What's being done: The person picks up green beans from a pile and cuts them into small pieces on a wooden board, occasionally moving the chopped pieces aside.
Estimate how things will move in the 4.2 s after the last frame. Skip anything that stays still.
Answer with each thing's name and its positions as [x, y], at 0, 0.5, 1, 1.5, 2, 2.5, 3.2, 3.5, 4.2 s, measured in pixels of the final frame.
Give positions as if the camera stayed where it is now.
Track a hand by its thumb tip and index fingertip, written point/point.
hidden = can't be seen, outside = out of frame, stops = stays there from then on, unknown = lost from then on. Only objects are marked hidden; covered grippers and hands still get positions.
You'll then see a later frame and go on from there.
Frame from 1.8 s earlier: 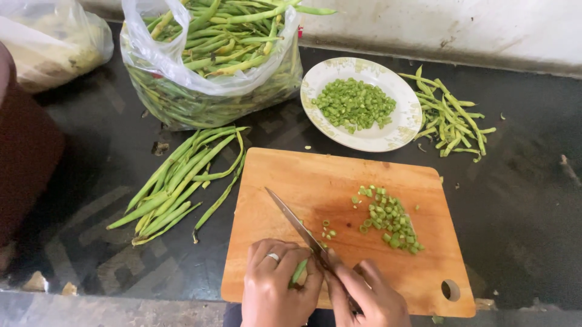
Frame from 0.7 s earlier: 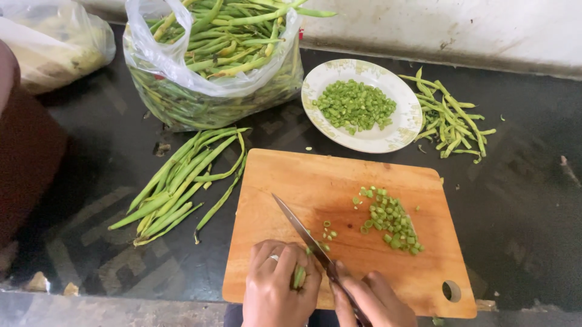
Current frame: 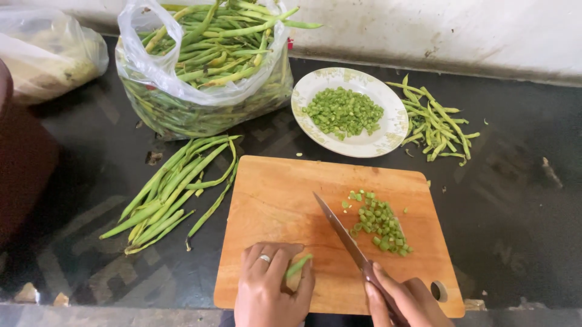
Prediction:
kitchen knife with brown handle: [354, 249] [324, 268] [321, 259] [308, 262] [335, 261] [320, 261] [309, 248] [332, 259] [316, 259]
right hand: [372, 288]/[375, 266] [348, 306]/[352, 281] [344, 292]/[348, 275] [335, 296]/[334, 289] [358, 296]/[363, 279] [341, 294]/[342, 278] [329, 283]/[328, 263] [350, 300]/[354, 278] [340, 288]/[339, 280]

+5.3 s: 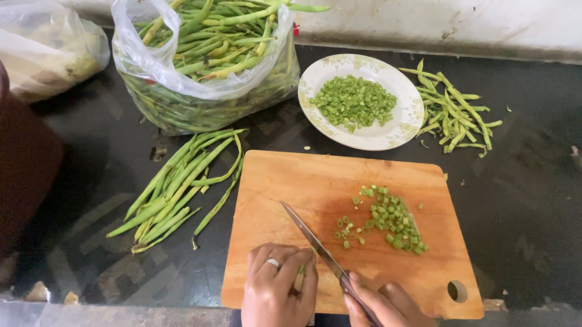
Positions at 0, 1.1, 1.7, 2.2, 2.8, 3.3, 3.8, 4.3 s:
kitchen knife with brown handle: [327, 258] [331, 267] [330, 264] [320, 257] [350, 250] [322, 261] [315, 250] [325, 261]
short green bean bunch: [301, 270] [297, 268] [304, 262] hidden hidden [308, 256] stops
left hand: [309, 259]/[307, 254] [305, 259]/[303, 253] [309, 261]/[305, 254] [304, 260]/[306, 254] [303, 263]/[306, 251] [305, 262]/[296, 265] [304, 261]/[297, 264] [305, 259]/[298, 269]
right hand: [353, 295]/[356, 274] [356, 304]/[359, 287] [356, 300]/[361, 281] [339, 290]/[339, 276] [370, 292]/[374, 271] [343, 294]/[343, 279] [336, 282]/[334, 263] [350, 296]/[352, 276]

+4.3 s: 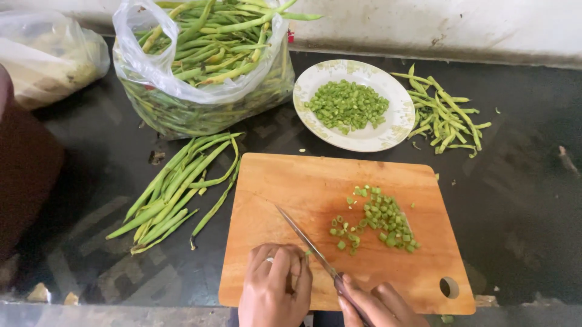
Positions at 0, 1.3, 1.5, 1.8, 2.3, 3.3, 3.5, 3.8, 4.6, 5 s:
kitchen knife with brown handle: [322, 260] [372, 254] [363, 255] [381, 256] [390, 243] [373, 254] [340, 251] [330, 252] [332, 234] [338, 246]
long green bean with dark tip: [216, 206] [216, 206] [216, 206] [231, 212] [274, 219] [273, 236] [282, 219] [255, 235] [219, 265] [227, 242]
left hand: [302, 258]/[294, 268] [322, 254]/[325, 248] [321, 258]/[326, 243] [220, 232]/[215, 225] [231, 247]/[225, 242] [248, 255]/[241, 244] [285, 244]/[274, 226] [284, 233]/[285, 226] [271, 230]/[268, 207] [296, 233]/[299, 220]
right hand: [347, 294]/[349, 274] [395, 293]/[400, 273] [386, 295]/[392, 275] [396, 281]/[399, 262] [416, 285]/[413, 271] [400, 291]/[398, 266] [361, 283]/[362, 256] [350, 286]/[349, 257] [350, 269]/[347, 237] [357, 280]/[356, 249]

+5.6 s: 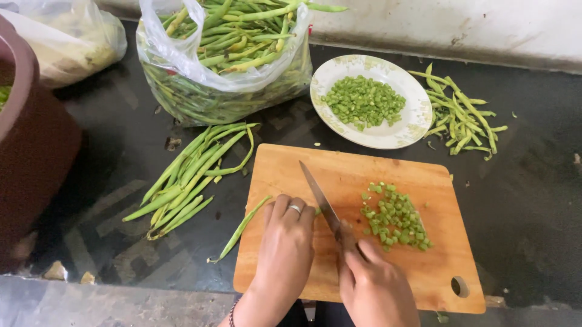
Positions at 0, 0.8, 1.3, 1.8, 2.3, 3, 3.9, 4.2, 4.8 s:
kitchen knife with brown handle: [331, 217] [334, 181] [353, 172] [509, 65] [368, 228] [337, 256] [342, 246] [337, 247] [322, 227]
short green bean piece: [316, 211] [314, 213] [329, 224] [312, 223] [319, 229] [326, 226] [321, 227] stops
left hand: [305, 231]/[313, 214] [305, 220]/[311, 203] [326, 227]/[329, 219] [318, 225]/[313, 216] [320, 232]/[318, 224] [319, 237]/[321, 229] [320, 235]/[315, 227] [317, 236]/[315, 229] [317, 239]/[315, 234]
right hand: [344, 258]/[340, 220] [340, 220]/[348, 217] [364, 209]/[370, 208] [496, 99]/[499, 103] [394, 262]/[394, 231] [366, 296]/[361, 279] [365, 290]/[366, 262] [360, 285]/[359, 260] [342, 270]/[336, 239]

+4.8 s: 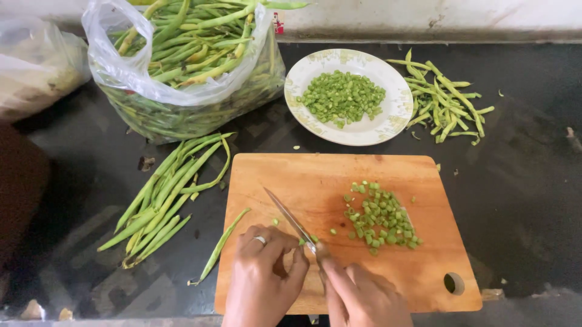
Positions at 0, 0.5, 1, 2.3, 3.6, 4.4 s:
kitchen knife with brown handle: [306, 238] [314, 255] [302, 251] [349, 252] [341, 270] [366, 240]
long green bean with dark tip: [221, 244] [221, 244] [221, 244] [215, 258] [284, 266] hidden
left hand: [300, 253]/[297, 249] [296, 255]/[295, 249] [295, 255]/[289, 253] [281, 229]/[278, 222] [290, 258]/[287, 254] [314, 257]/[308, 215]
right hand: [331, 282]/[321, 250] [340, 295]/[333, 268] [335, 288]/[315, 261] [379, 294]/[376, 257] [371, 307]/[364, 287] [387, 292]/[388, 262]

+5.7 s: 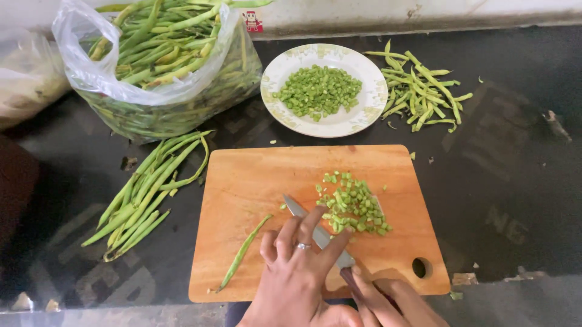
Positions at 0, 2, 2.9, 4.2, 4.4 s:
kitchen knife with brown handle: [332, 247] [270, 266] [220, 247] [318, 258] [315, 263]
long green bean with dark tip: [244, 250] [247, 253] [236, 301] [257, 250] [257, 249]
left hand: [360, 315]/[344, 240] [245, 283]/[237, 282] [234, 297]/[222, 298] [260, 254]/[258, 247] [260, 253]/[258, 247]
right hand: [358, 295]/[358, 265] [301, 295]/[292, 275] [247, 262]/[248, 247] [339, 297]/[339, 269] [338, 298]/[333, 274]

